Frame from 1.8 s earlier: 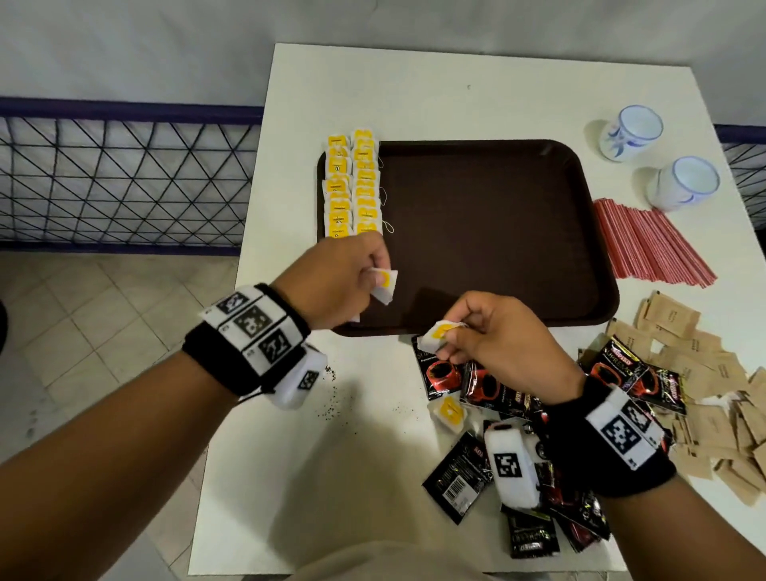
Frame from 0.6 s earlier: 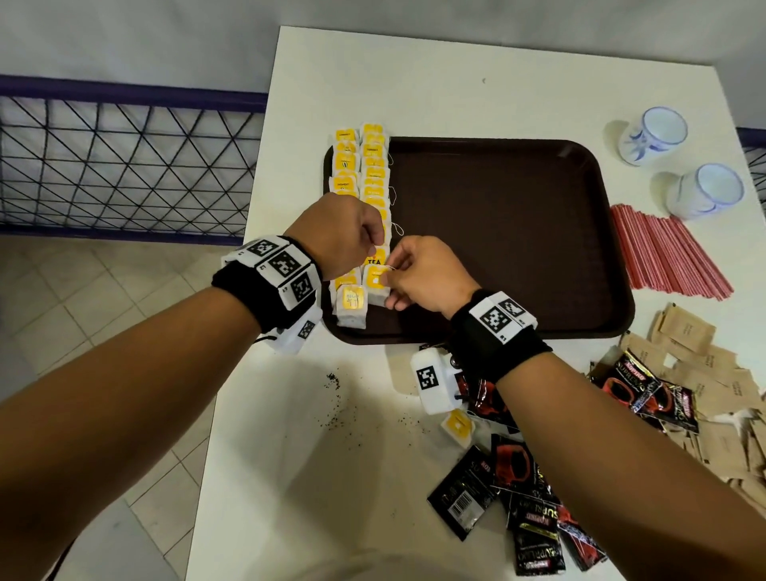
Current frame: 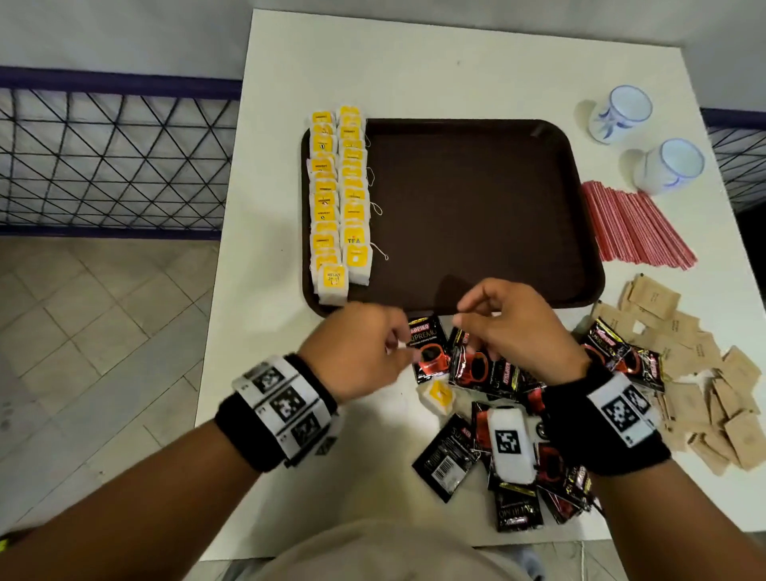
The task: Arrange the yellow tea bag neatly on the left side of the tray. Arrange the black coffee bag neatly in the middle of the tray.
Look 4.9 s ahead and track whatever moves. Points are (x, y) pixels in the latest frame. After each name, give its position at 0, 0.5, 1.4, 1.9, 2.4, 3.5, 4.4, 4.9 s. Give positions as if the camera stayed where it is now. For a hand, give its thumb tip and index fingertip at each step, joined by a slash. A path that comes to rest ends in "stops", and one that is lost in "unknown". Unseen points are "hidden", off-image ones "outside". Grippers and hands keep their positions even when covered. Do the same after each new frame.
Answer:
yellow tea bag: (437, 395) (447, 400) (370, 280) (360, 282) (365, 278) (355, 291) stops
left hand: (423, 352)/(409, 343) (449, 407)/(426, 391) (341, 296)/(357, 274) (334, 299)/(346, 260) (335, 299)/(344, 264) (306, 269)/(300, 244) (475, 399)/(467, 369) (487, 389)/(481, 354)
right hand: (455, 317)/(463, 313) (461, 359)/(468, 354) (374, 274)/(376, 273) (363, 280)/(366, 275) (372, 270)/(376, 269) (469, 304)/(460, 305) (553, 387)/(561, 341) (535, 366)/(543, 357)

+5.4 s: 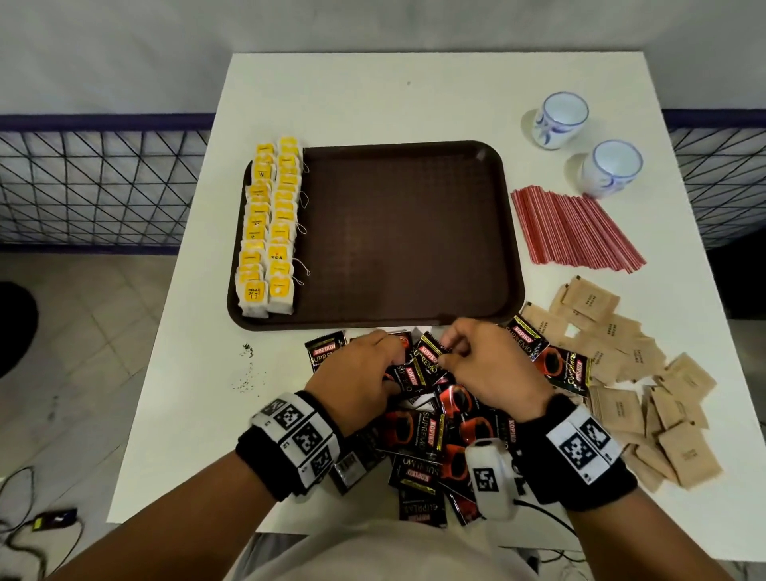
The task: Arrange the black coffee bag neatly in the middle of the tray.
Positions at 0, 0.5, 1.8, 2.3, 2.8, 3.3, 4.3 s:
black coffee sachet: (408, 377) (395, 381) (313, 138) (314, 136) (313, 139) (313, 140) (287, 89)
black coffee sachet: (403, 340) (403, 340) (403, 340) (403, 340) (403, 340) (403, 340) (383, 325)
black coffee sachet: (440, 375) (442, 373) (434, 366) (436, 365) (431, 359) (430, 358) (422, 325)
left hand: (397, 384)/(401, 364) (405, 362)/(402, 367) (311, 124)/(322, 120) (308, 113)/(322, 112) (305, 115)/(320, 113) (308, 115)/(321, 113) (405, 313)/(416, 307)
right hand: (438, 357)/(440, 351) (432, 341)/(440, 352) (448, 352)/(461, 353) (449, 351)/(459, 349) (447, 353)/(452, 344) (445, 352)/(449, 343) (440, 313)/(438, 309)

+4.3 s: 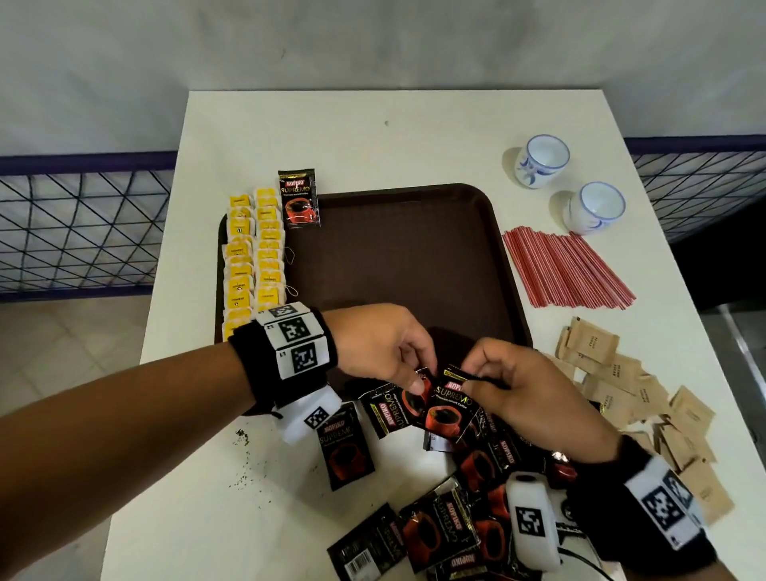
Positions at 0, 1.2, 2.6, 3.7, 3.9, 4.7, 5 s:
black coffee sachet: (401, 404) (390, 328) (302, 215) (306, 193) stops
black coffee sachet: (449, 406) (417, 368) (425, 391) (398, 345) (382, 338) (303, 229) (302, 227)
left hand: (424, 388)/(434, 380) (416, 308)/(432, 301) (287, 179)/(299, 177) (394, 299)/(399, 297) (385, 299)/(390, 299) (288, 198)/(295, 198) (286, 198)/(293, 196)
right hand: (462, 386)/(463, 386) (426, 352)/(426, 350) (434, 375)/(430, 372) (412, 321)/(413, 315) (404, 318)/(403, 308) (527, 383)/(526, 378) (527, 385)/(526, 380)

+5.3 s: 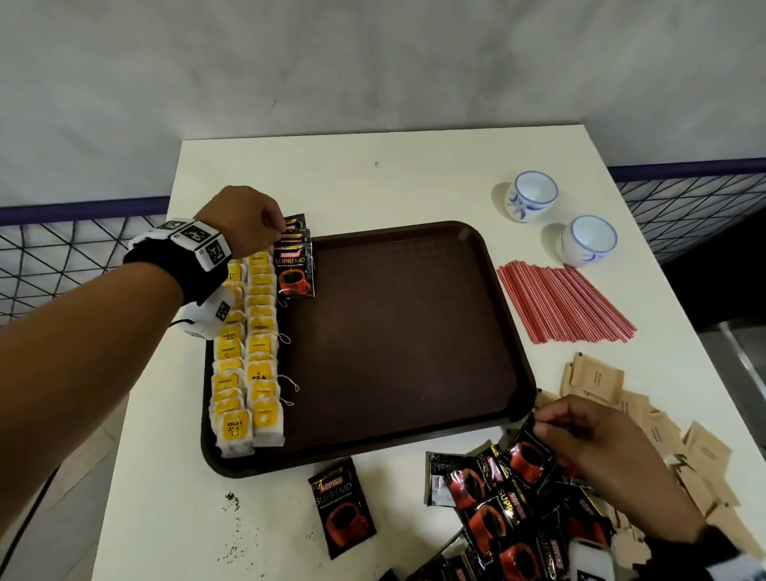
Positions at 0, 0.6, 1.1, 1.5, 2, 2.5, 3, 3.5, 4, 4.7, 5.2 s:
black coffee sachet: (529, 455) (550, 461) (552, 484) (565, 492) (313, 288) (300, 284) (292, 284) (293, 284) (295, 303) stops
black coffee sachet: (475, 482) (475, 482) (475, 482) (475, 482) (475, 482) (475, 482) (456, 477) (456, 478) (441, 443) (423, 415) (319, 291)
black coffee sachet: (496, 517) (496, 517) (496, 517) (496, 517) (496, 517) (484, 513) (474, 509) (473, 516) (469, 486) (439, 391) (453, 411)
left hand: (276, 230)/(283, 230) (380, 287)/(397, 282) (489, 444)/(483, 431) (515, 410)/(523, 396) (292, 257)/(304, 257) (283, 257)/(297, 258) (274, 253)/(286, 253) (274, 249)/(285, 249) (394, 344)/(399, 329) (424, 388)/(424, 391) (308, 271)/(316, 273)
right hand: (537, 428)/(537, 425) (539, 431)/(554, 400) (542, 442)/(541, 427) (525, 417)/(527, 399) (485, 509)/(494, 430) (470, 468)/(483, 425) (473, 482)/(481, 469) (478, 479)/(489, 479) (474, 443)/(476, 441) (441, 413)/(456, 414) (458, 420)/(478, 434)

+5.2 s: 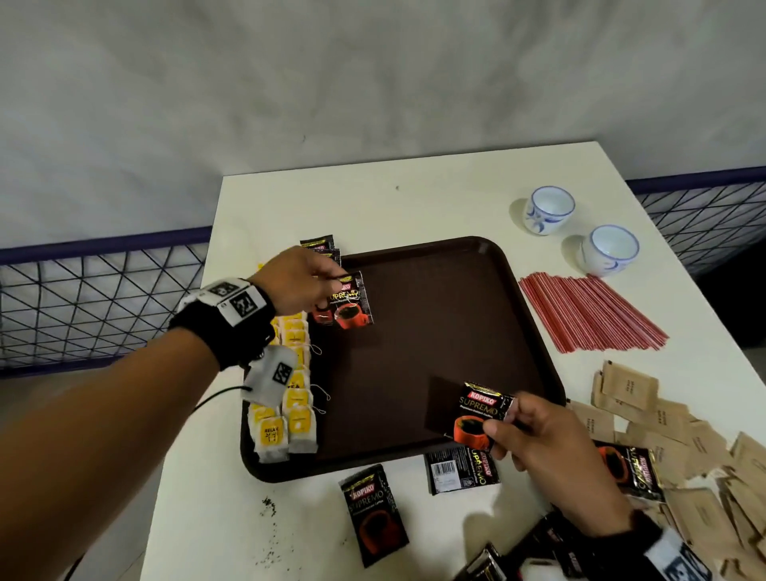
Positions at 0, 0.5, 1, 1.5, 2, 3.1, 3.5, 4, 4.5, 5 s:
black coffee sachet: (349, 301) (326, 307) (323, 306) (324, 295) stops
black coffee sachet: (481, 417) (478, 440) (468, 439) (462, 431) (420, 396) (325, 321) stops
black coffee sachet: (626, 468) (626, 468) (626, 468) (626, 468) (626, 468) (602, 475) (601, 463) (617, 463) (609, 462) (520, 424)
left hand: (338, 285)/(346, 286) (327, 283)/(335, 281) (316, 278)/(326, 278) (321, 271)/(327, 265) (425, 369)/(431, 368) (321, 297)/(324, 293) (319, 295)/(322, 290) (419, 389)/(424, 376) (422, 403)/(429, 393) (485, 420)/(495, 390)
right hand: (486, 425)/(507, 439) (497, 448)/(506, 461) (487, 446)/(499, 460) (478, 436)/(490, 449) (435, 397)/(442, 408) (580, 445)/(576, 450) (609, 452)/(604, 455) (633, 491)/(659, 450) (614, 485)/(625, 448) (526, 427)/(522, 416)

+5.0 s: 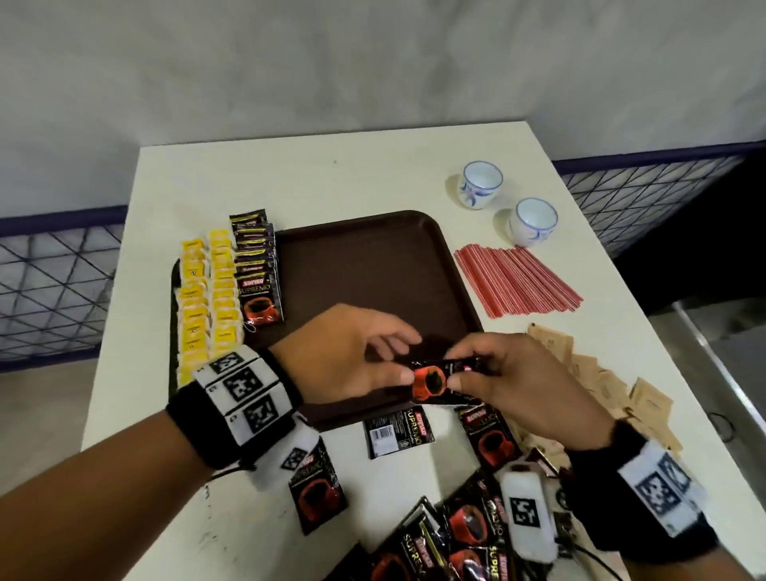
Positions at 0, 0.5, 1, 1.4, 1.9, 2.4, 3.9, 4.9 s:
black coffee sachet: (445, 381) (356, 354) (348, 368) (337, 363) (334, 372) (259, 306) hidden (245, 313)
black coffee sachet: (399, 431) (399, 431) (399, 431) (399, 431) (399, 431) (391, 429) (385, 441) (342, 393)
left hand: (408, 378)/(419, 350) (346, 361)/(346, 357) (352, 382)/(347, 362) (344, 342)/(347, 335) (340, 348)/(346, 342) (256, 291)/(255, 281) (306, 323)/(306, 317) (345, 374)/(346, 362)
right hand: (447, 381)/(442, 371) (379, 336)/(389, 337) (378, 350)/(366, 348) (366, 341)/(355, 337) (359, 342)/(344, 337) (406, 444)/(400, 426) (401, 484)/(393, 437) (358, 369)/(352, 368)

